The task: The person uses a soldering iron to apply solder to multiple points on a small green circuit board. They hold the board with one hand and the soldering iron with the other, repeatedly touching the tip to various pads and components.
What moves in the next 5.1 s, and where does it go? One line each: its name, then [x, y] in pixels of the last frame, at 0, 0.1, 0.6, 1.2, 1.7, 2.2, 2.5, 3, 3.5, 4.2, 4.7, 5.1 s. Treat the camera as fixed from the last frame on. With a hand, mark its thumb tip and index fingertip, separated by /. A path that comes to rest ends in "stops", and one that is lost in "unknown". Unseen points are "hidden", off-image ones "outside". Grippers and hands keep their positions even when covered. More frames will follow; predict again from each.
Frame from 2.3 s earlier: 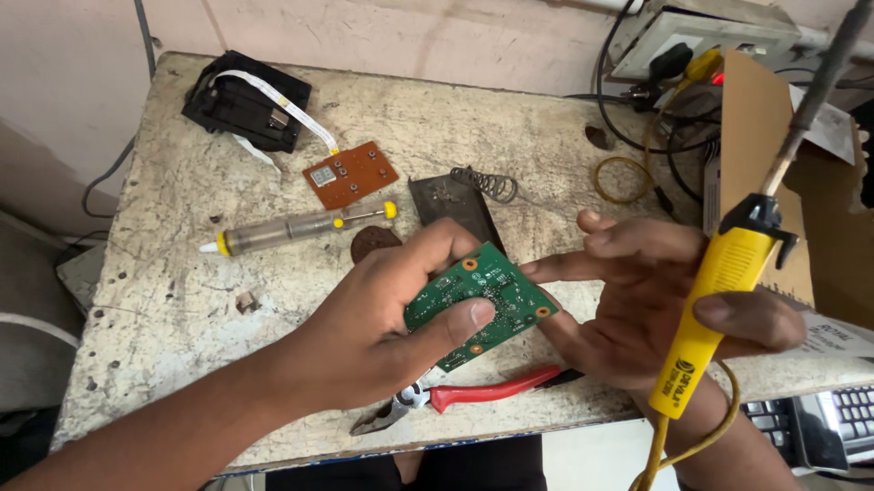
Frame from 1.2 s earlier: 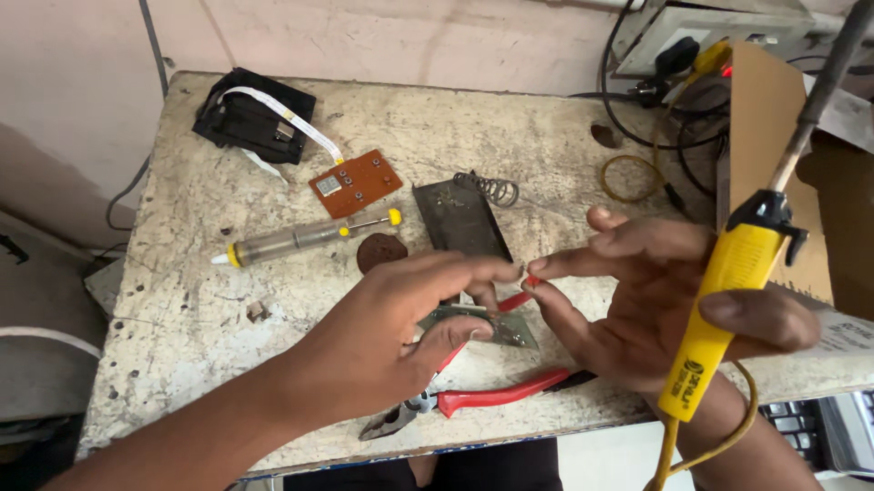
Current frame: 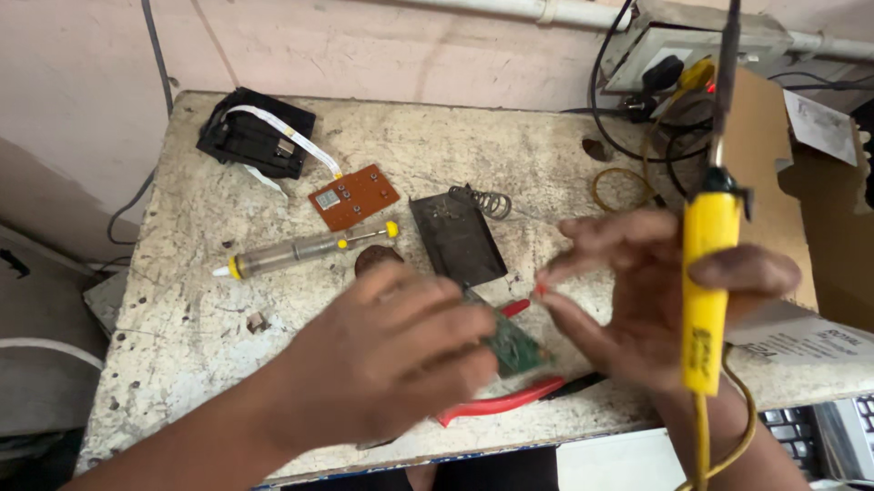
small green circuit board: [497, 341] [468, 312] [414, 294] [415, 295] [417, 288] [424, 289] [425, 288] [423, 289] [425, 295] [418, 294] [417, 308] [424, 296]
yellow soldering iron: [714, 202] [694, 170] [570, 187] [706, 232] [721, 296] [696, 303] [670, 315] [666, 319] [671, 283] [650, 289] [617, 322] [577, 337]
small red LED: [539, 289] [544, 257] [530, 268] [517, 279] stops
left hand: [467, 372]/[466, 369] [448, 330]/[439, 325] [446, 330]/[440, 258] [404, 335]/[425, 251] [397, 314]/[417, 242] [402, 300]/[418, 245] [399, 301]/[417, 242] [399, 304]/[413, 241] [406, 310]/[419, 245] [396, 306]/[411, 247] [384, 298]/[402, 251] [408, 310]/[421, 254]
right hand: [553, 304]/[668, 268] [558, 281]/[657, 238] [527, 287]/[549, 216] [731, 261]/[736, 206] [748, 307]/[732, 265] [753, 319]/[724, 286] [745, 342]/[712, 305] [716, 347]/[703, 309] [712, 297]/[695, 265] [692, 304]/[680, 272] [601, 342]/[657, 316] [560, 347]/[612, 332]

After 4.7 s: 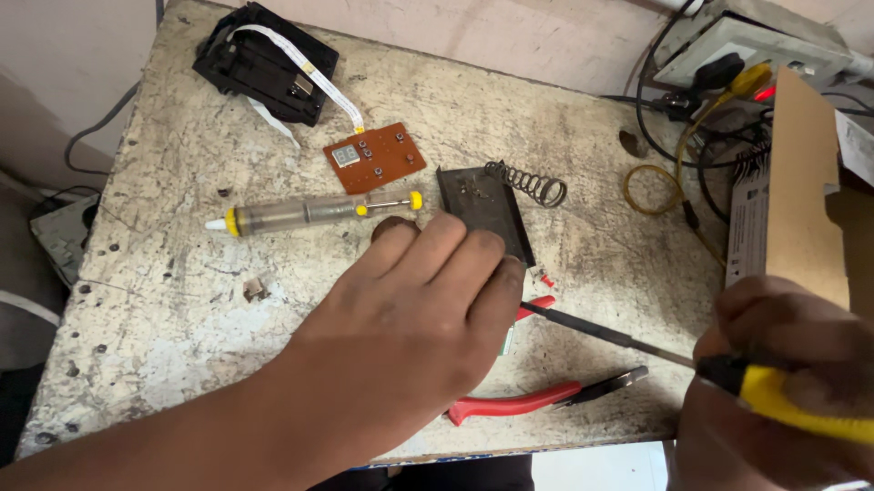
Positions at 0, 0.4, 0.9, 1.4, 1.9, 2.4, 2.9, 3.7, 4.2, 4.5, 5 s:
small green circuit board: [508, 338] [516, 323] [504, 264] [573, 324] [572, 311] [565, 309] [564, 304] [583, 318] [586, 321] [661, 395] [634, 395]
yellow soldering iron: [737, 379] [740, 416] [750, 295] outside outside [822, 403] [848, 400] [873, 315] [791, 188] [660, 211] [620, 219]
small red LED: [546, 281] [546, 281] [546, 281] [546, 281] [546, 281] [546, 281] [546, 281] [546, 281] [546, 281] [546, 281] [571, 286]
left hand: [463, 319]/[494, 262] [490, 336]/[519, 269] [472, 319]/[512, 207] [543, 312]/[580, 249] [521, 315]/[569, 244] [520, 317]/[565, 249] [509, 307]/[561, 241] [544, 319]/[591, 255] [550, 326]/[598, 255] [577, 405]/[674, 330] [566, 385]/[641, 304]
right hand: [710, 397]/[803, 384] [704, 420]/[809, 425] [827, 360]/[827, 311] outside outside outside [861, 398]/[859, 389] [845, 329]/[863, 325] [685, 249]/[760, 220] [598, 281]/[634, 227] [589, 281]/[598, 233]

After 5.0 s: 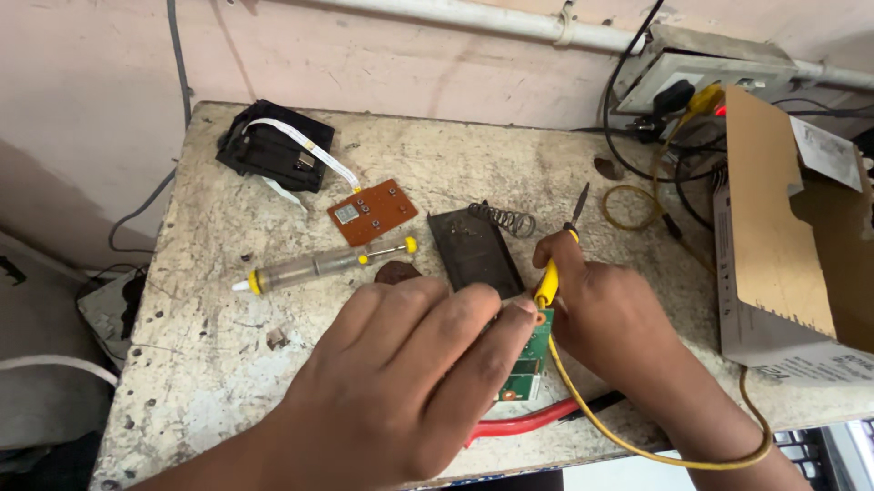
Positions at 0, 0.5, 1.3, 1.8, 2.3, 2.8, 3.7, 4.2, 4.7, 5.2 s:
small green circuit board: [524, 360] [525, 373] [530, 345] [556, 366] [557, 350] [562, 352] [564, 382] [551, 379] [551, 369] [550, 362]
yellow soldering iron: [567, 241] [721, 257] [666, 252] [697, 295] [719, 333] [718, 333] [701, 291] [694, 303] [695, 309] [692, 301]
small red LED: [558, 303] [580, 303] [565, 331] [578, 376] [585, 392] [585, 394] [590, 367] [578, 365] [575, 359] [569, 346]
left hand: [487, 362]/[516, 298] [489, 386]/[516, 335] [514, 351]/[532, 336] [507, 387]/[554, 395] [541, 427]/[552, 422] [555, 426]/[560, 422] [548, 384]/[559, 378] [548, 387]/[564, 377] [545, 375]/[561, 361] [545, 366]/[560, 353]
right hand: [551, 296]/[549, 256] [598, 308]/[684, 302] [599, 344]/[689, 306] [605, 380]/[702, 354] [608, 401]/[632, 381] [603, 402]/[614, 385] [604, 370]/[725, 351] [586, 355]/[696, 365] [589, 352]/[682, 376] [586, 357]/[676, 370]

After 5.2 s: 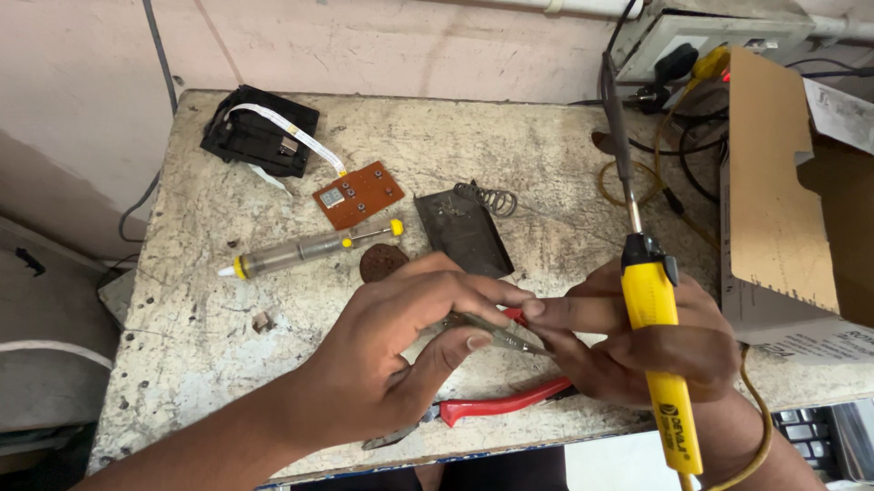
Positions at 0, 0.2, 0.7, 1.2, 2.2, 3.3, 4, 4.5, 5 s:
small green circuit board: [492, 331] [486, 323] [401, 247] [389, 235] [409, 245] [431, 258] [432, 260] [436, 260] [441, 263]
yellow soldering iron: [645, 265] [658, 252] [756, 271] [735, 276] [712, 272] [707, 300] [700, 302] [707, 305] [673, 347]
small red LED: [515, 315] [510, 311] [428, 211] [412, 198] [423, 215] [433, 229] stops
left hand: [486, 336]/[503, 322] [479, 329]/[488, 315] [399, 239]/[415, 218] [392, 229]/[401, 207] [392, 255]/[406, 239] [392, 274]/[417, 259] [402, 271]/[417, 260] [404, 268]/[425, 257] [429, 275]/[422, 266]
right hand: [539, 327]/[622, 337] [583, 349]/[630, 324] [824, 262]/[765, 253] [816, 285]/[765, 281] [817, 306]/[759, 278] [817, 345]/[768, 279] [807, 347]/[761, 283] [836, 363]/[774, 285] [649, 362]/[730, 329]

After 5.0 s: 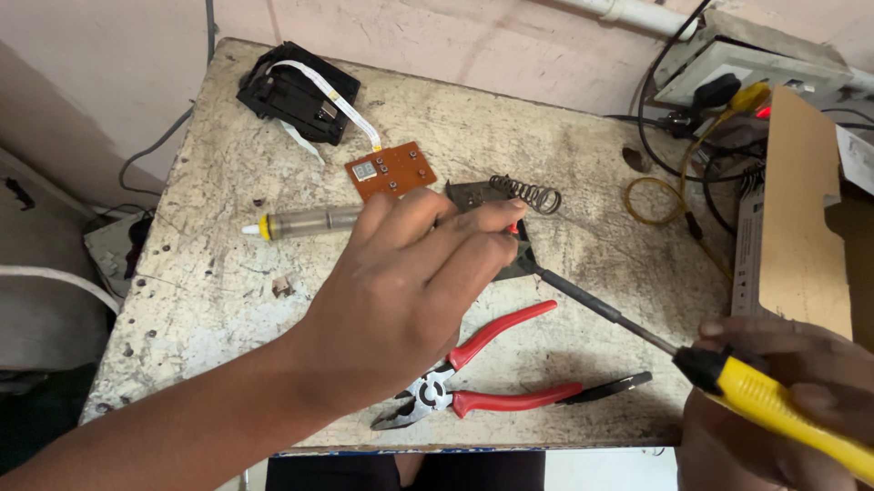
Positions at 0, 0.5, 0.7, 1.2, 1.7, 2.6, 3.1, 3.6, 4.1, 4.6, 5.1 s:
small green circuit board: [516, 256] [517, 254] [517, 254] [521, 260] [517, 261] [507, 261] [486, 251] [461, 230] stops
yellow soldering iron: [714, 374] [704, 376] [704, 376] [723, 356] [723, 364] [745, 345] [763, 347] [769, 355] [705, 358] [684, 372] [648, 392]
left hand: [500, 268]/[496, 257] [505, 269]/[496, 256] [505, 271]/[496, 258] [495, 273]/[494, 263] [500, 274]/[494, 263] [481, 273]/[490, 260] [460, 258]/[493, 233] [446, 232]/[464, 207] [438, 245]/[459, 216] [431, 248]/[450, 224] [435, 245]/[448, 232]
right hand: [682, 385]/[783, 363] [679, 389]/[747, 369] [678, 387]/[756, 365] [784, 392]/[802, 356] [746, 381]/[812, 357] [828, 376]/[805, 330] [851, 380]/[799, 332] [861, 425]/[782, 348] [700, 396]/[749, 333] [709, 417]/[715, 379] [668, 416]/[679, 382]

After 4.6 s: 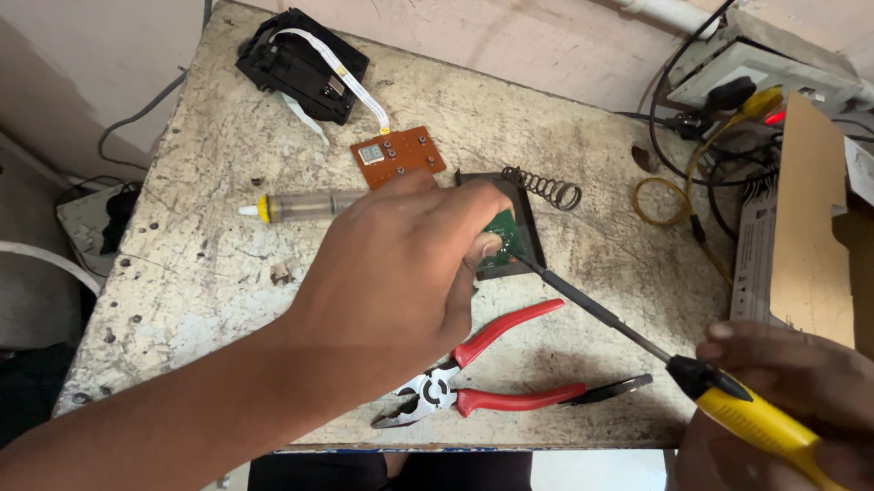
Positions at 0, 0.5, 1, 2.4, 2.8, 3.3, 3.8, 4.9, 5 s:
small green circuit board: [497, 239] [499, 236] [497, 233] [498, 234] [498, 234] [498, 226] [491, 223] [524, 274] [534, 293]
yellow soldering iron: [705, 385] [670, 404] [667, 400] [636, 413] [637, 414] [618, 413] [635, 401] [754, 233] [695, 242]
left hand: [468, 251]/[493, 227] [472, 247]/[489, 235] [462, 247]/[494, 231] [449, 249]/[492, 231] [447, 251]/[493, 228] [456, 239]/[489, 222] [451, 237]/[486, 215] [541, 265]/[556, 248] [555, 282]/[568, 269]
right hand: [731, 432]/[737, 393] [690, 430]/[702, 395] [718, 447]/[712, 400] [654, 422]/[671, 414] [656, 421]/[674, 420] [625, 448]/[655, 422] [654, 421]/[670, 416] [728, 333]/[753, 316] [673, 308]/[716, 301]

